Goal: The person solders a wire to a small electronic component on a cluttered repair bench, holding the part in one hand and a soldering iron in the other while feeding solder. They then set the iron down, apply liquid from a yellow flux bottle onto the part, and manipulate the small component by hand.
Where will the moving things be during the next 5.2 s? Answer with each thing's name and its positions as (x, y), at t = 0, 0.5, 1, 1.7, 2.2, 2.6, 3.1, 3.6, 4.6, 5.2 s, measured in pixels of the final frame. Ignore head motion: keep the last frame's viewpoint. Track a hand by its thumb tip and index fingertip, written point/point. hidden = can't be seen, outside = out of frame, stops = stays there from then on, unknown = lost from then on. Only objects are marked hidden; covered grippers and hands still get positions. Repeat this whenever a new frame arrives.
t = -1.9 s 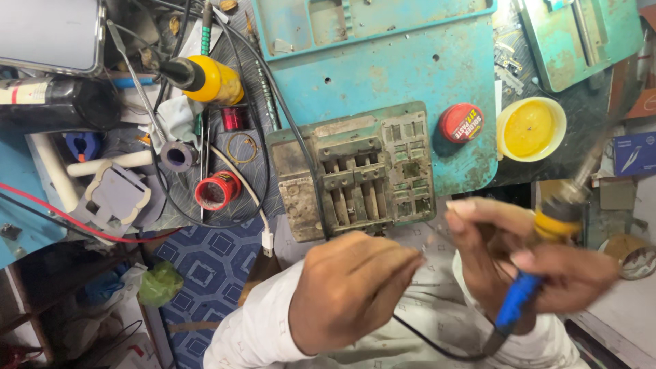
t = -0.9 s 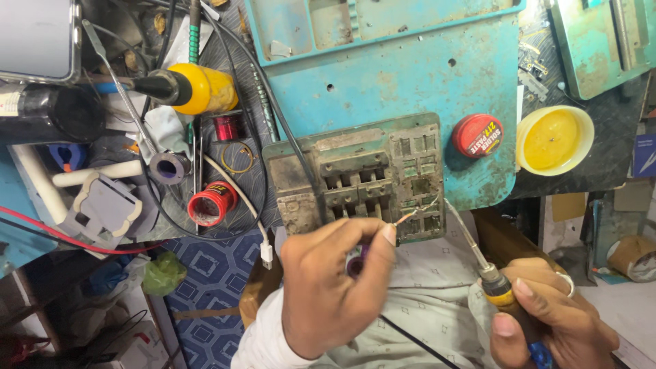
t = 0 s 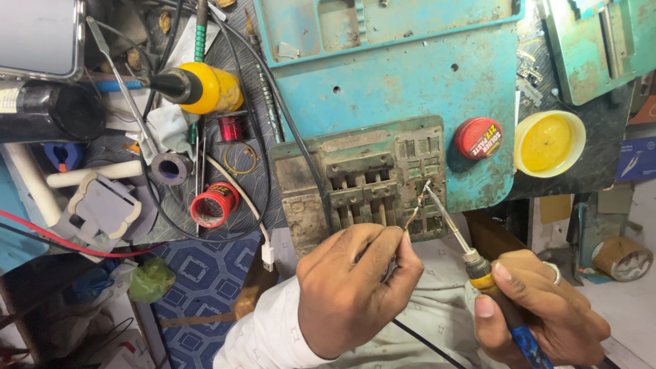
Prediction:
soldering iron with yellow and blue handle: (482, 278) (480, 277) (475, 276) (477, 278) (477, 280) (478, 283) (477, 281) (477, 288) (477, 289) (468, 289)
spool of copper solder wick: (412, 217) (416, 219) (418, 219) (422, 220) stops
left hand: (405, 240)/(399, 234) (410, 243)/(404, 236) (412, 245)/(408, 237) stops
right hand: (489, 288)/(510, 263) (484, 289)/(502, 265) (477, 289)/(497, 265) (478, 292)/(499, 267) (479, 293)/(502, 269) (480, 292)/(506, 271) (478, 297)/(504, 277) (475, 301)/(497, 277) (479, 302)/(501, 279) (472, 299)/(496, 283)

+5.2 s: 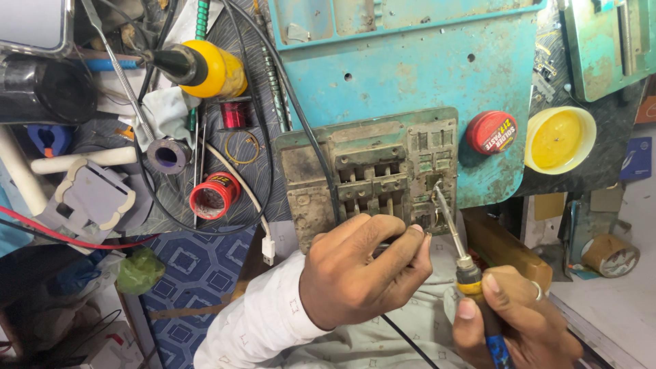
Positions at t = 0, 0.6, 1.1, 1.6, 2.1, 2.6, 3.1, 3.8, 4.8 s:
right hand: (473, 295)/(498, 279) (467, 296)/(490, 278) (465, 294)/(490, 277) (466, 296)/(491, 279) (462, 300)/(489, 282) (462, 295)/(486, 278) (462, 297)/(484, 278) (467, 302)/(489, 280) (481, 299)/(499, 276)

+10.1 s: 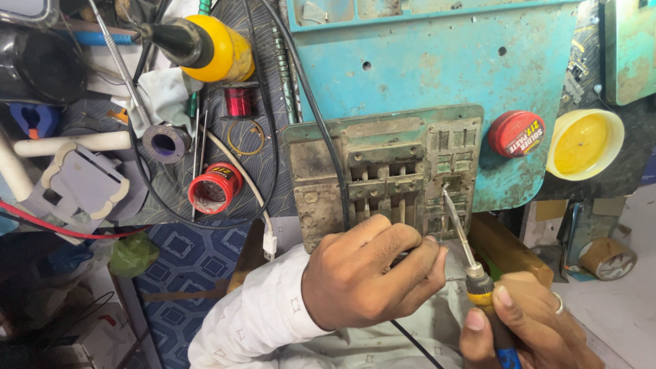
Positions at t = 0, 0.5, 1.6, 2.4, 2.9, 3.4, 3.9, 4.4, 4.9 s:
soldering iron with yellow and blue handle: (481, 295) (479, 293) (478, 285) (483, 279) (483, 288) (486, 286) (485, 281) (485, 276) (499, 275)
left hand: (438, 249)/(431, 245) (441, 250)/(432, 243) (438, 246)/(433, 239) (437, 241)/(437, 232) (437, 243)/(438, 233) (434, 241)/(436, 235) (431, 242)/(428, 229) (428, 239)/(428, 227) (433, 234)/(433, 229)
right hand: (478, 307)/(501, 288) (477, 305)/(502, 287) (475, 296)/(503, 279) (478, 291)/(508, 272) (477, 302)/(508, 279) (488, 301)/(520, 276) (485, 294)/(516, 276) (483, 295)/(511, 273) (501, 296)/(532, 278)

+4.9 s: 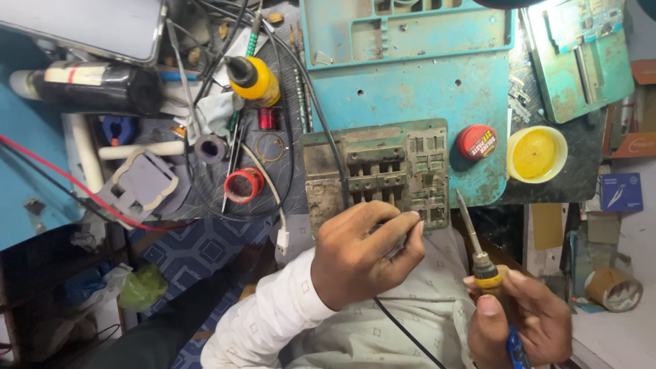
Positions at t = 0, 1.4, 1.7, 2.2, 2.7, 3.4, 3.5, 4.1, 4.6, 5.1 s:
spool of copper solder wick: (421, 214) hidden hidden hidden hidden (244, 144) stops
small white cleaning cloth: (217, 113) (217, 113) (217, 113) (217, 113) (217, 113) (217, 113) (217, 113) (243, 210) (420, 285) (417, 281)
left hand: (418, 225)/(416, 216) (309, 196)/(254, 117) (316, 202)/(285, 128) (294, 202)/(259, 122) (263, 210)/(196, 124) (192, 94)/(179, 79) (200, 100)/(186, 88) (213, 180)/(224, 161) (396, 284)/(397, 269) (386, 267)/(379, 274)

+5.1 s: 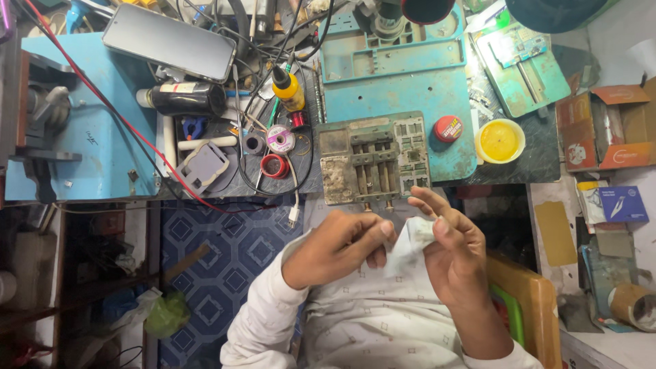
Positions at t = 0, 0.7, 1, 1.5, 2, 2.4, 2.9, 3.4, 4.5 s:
small white cleaning cloth: (412, 240) (450, 233) (442, 219) (436, 198) (439, 161) (442, 161) (439, 161) (423, 161) (466, 169)
yellow bottle with black nozzle: (288, 90) (300, 85) (365, 175) (365, 192) (365, 188) (366, 187) (368, 186) (360, 182) (364, 180)
left hand: (384, 221)/(381, 234) (315, 97)/(292, 61) (364, 192)/(363, 145) (382, 208)/(366, 167) (379, 199)/(366, 164) (378, 198)/(366, 163) (379, 198)/(367, 162) (376, 191)/(360, 157) (379, 189)/(358, 156)
right hand: (441, 227)/(439, 237) (460, 233)/(444, 222) (452, 218)/(433, 209) (438, 200)/(433, 195) (434, 173)/(441, 160) (437, 173)/(443, 162) (436, 173)/(443, 163) (433, 188)/(417, 163) (469, 185)/(462, 172)

